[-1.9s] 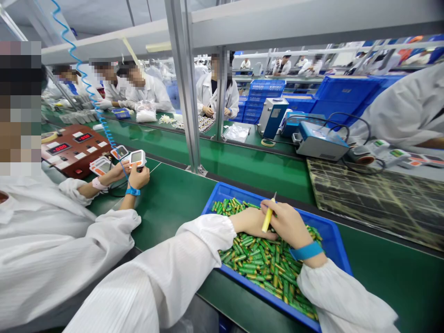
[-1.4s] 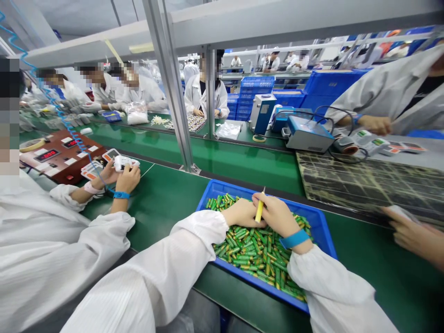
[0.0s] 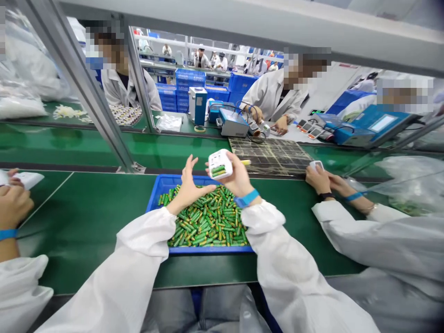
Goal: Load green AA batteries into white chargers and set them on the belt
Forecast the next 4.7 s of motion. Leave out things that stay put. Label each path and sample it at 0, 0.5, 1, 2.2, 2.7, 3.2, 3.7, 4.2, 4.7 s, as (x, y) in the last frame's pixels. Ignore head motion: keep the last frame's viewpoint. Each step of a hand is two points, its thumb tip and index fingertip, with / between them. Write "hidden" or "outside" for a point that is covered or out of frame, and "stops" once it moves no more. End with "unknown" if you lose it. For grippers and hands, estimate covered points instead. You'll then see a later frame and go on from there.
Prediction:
yellow-handled pry tool: (243, 163) (231, 173) (247, 170) (223, 188) (243, 178) (240, 178) (239, 177) (270, 178) (258, 191)
white device with orange trim: (220, 164) (212, 172) (203, 172) (203, 182) (203, 172) (203, 174) (205, 185) (133, 166) (131, 171)
white device with orange trim: (316, 166) (316, 166) (316, 166) (316, 166) (316, 166) (316, 166) (316, 166) (316, 166) (255, 190)
right hand: (228, 153)/(219, 157) (216, 165)/(203, 167) (228, 164)/(232, 169) (217, 187)/(223, 189) (219, 179)/(228, 183) (218, 180)/(227, 183) (219, 175)/(231, 180) (263, 167)/(259, 169) (255, 194)/(259, 191)

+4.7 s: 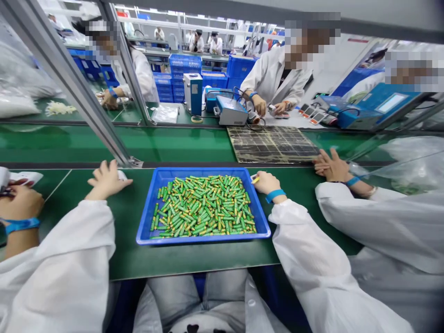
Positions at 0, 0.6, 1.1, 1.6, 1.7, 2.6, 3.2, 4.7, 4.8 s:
yellow-handled pry tool: (256, 179) (228, 161) (231, 164) (232, 164) (230, 165) (226, 169) (231, 166) (239, 165) (239, 164)
white device with orange trim: (124, 166) (120, 174) (120, 174) (120, 174) (120, 174) hidden hidden hidden hidden
white device with orange trim: (254, 179) (200, 161) (202, 165) (202, 165) (202, 166) (202, 171) stops
right hand: (253, 182)/(257, 180) (207, 155)/(200, 157) (209, 157)/(202, 160) (210, 158)/(204, 164) (209, 158)/(205, 166) (212, 156)/(207, 166) (208, 163)/(215, 176) (220, 162)/(224, 172) (220, 162)/(224, 173)

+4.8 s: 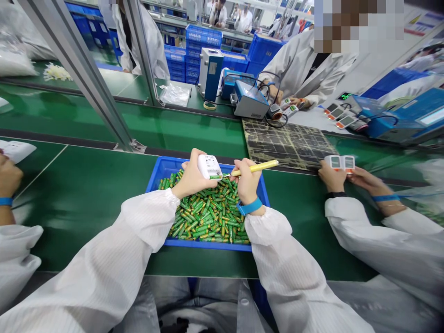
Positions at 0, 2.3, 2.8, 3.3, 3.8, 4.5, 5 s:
yellow-handled pry tool: (259, 166) (239, 166) (246, 161) (277, 169) (270, 184) (258, 150) (246, 153)
white device with orange trim: hidden (407, 175) (407, 175) (407, 175) (303, 186) (311, 154) (243, 161)
right hand: (235, 160)/(239, 173) (226, 159)/(232, 168) (234, 153)/(237, 160) (272, 153)/(265, 158) (261, 184)/(268, 183) (240, 149)/(247, 148) unknown

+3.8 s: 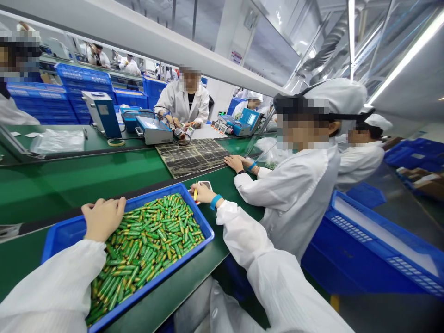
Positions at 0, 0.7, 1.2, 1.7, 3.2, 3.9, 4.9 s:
yellow-handled pry tool: (195, 193) (163, 176) (157, 182) (153, 187) (172, 183) (164, 189) (201, 189)
white device with orange trim: (205, 187) (141, 185) (130, 199) (118, 207) (122, 213) (122, 211) hidden
left hand: (124, 200)/(123, 212) (141, 207)/(121, 183) (149, 215)/(134, 196) (143, 219)/(128, 199) (142, 224)/(126, 209) (140, 220)/(122, 205) unknown
right hand: (189, 197)/(193, 193) (146, 182)/(156, 178) unknown

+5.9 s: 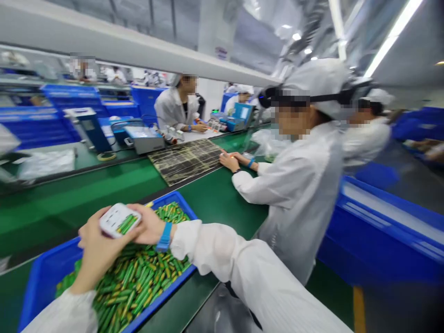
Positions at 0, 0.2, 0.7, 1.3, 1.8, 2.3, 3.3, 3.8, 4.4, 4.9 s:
yellow-handled pry tool: (148, 205) (151, 208) (155, 206) (145, 227) (135, 239) (151, 214) (144, 215) (192, 192) (168, 184) (163, 191)
white device with orange trim: (120, 221) (118, 225) (113, 233) (119, 237) (124, 238) (110, 239) (125, 239) (52, 282) outside outside
white device with orange trim: hidden hidden hidden hidden hidden hidden (185, 205) (185, 205) (141, 195) (129, 221)
left hand: (139, 226)/(113, 211) (141, 231)/(115, 212) (131, 240)/(115, 220) (135, 245)/(124, 227) (133, 240)/(128, 232) (126, 245)/(108, 229) (133, 247)/(124, 226) unknown
right hand: (124, 209)/(113, 212) (125, 209)/(115, 215) (131, 203)/(134, 215) (117, 234)/(133, 246) (122, 237)/(131, 249) (134, 214)/(144, 228) (130, 212)/(136, 225) (183, 190)/(187, 193) (145, 188)/(150, 189) (131, 209)/(120, 212)

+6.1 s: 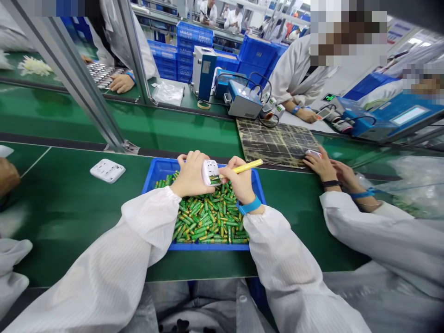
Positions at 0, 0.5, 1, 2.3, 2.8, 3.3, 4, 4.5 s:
yellow-handled pry tool: (244, 167) (244, 169) (256, 166) (245, 167) (238, 169) (241, 171) (238, 171) (244, 169)
white device with orange trim: (108, 170) (108, 170) (108, 170) (108, 170) (108, 170) (108, 170) (87, 178) (73, 192)
white device with orange trim: (211, 173) (211, 175) (208, 171) (211, 167) (204, 168) (124, 149) (123, 177) (123, 177)
left hand: (213, 186)/(209, 163) (212, 186)/(207, 165) (210, 185)/(206, 162) (215, 180)/(207, 157) (203, 175)/(206, 156) (146, 157)/(124, 144) (119, 189)/(107, 170) (187, 142)/(188, 135)
right hand: (219, 168)/(230, 171) (218, 169)/(229, 174) (235, 165)/(242, 172) (231, 163)/(240, 170) (223, 168)/(233, 174) (222, 171)/(230, 177) (221, 172)/(227, 177) (224, 165)/(231, 173)

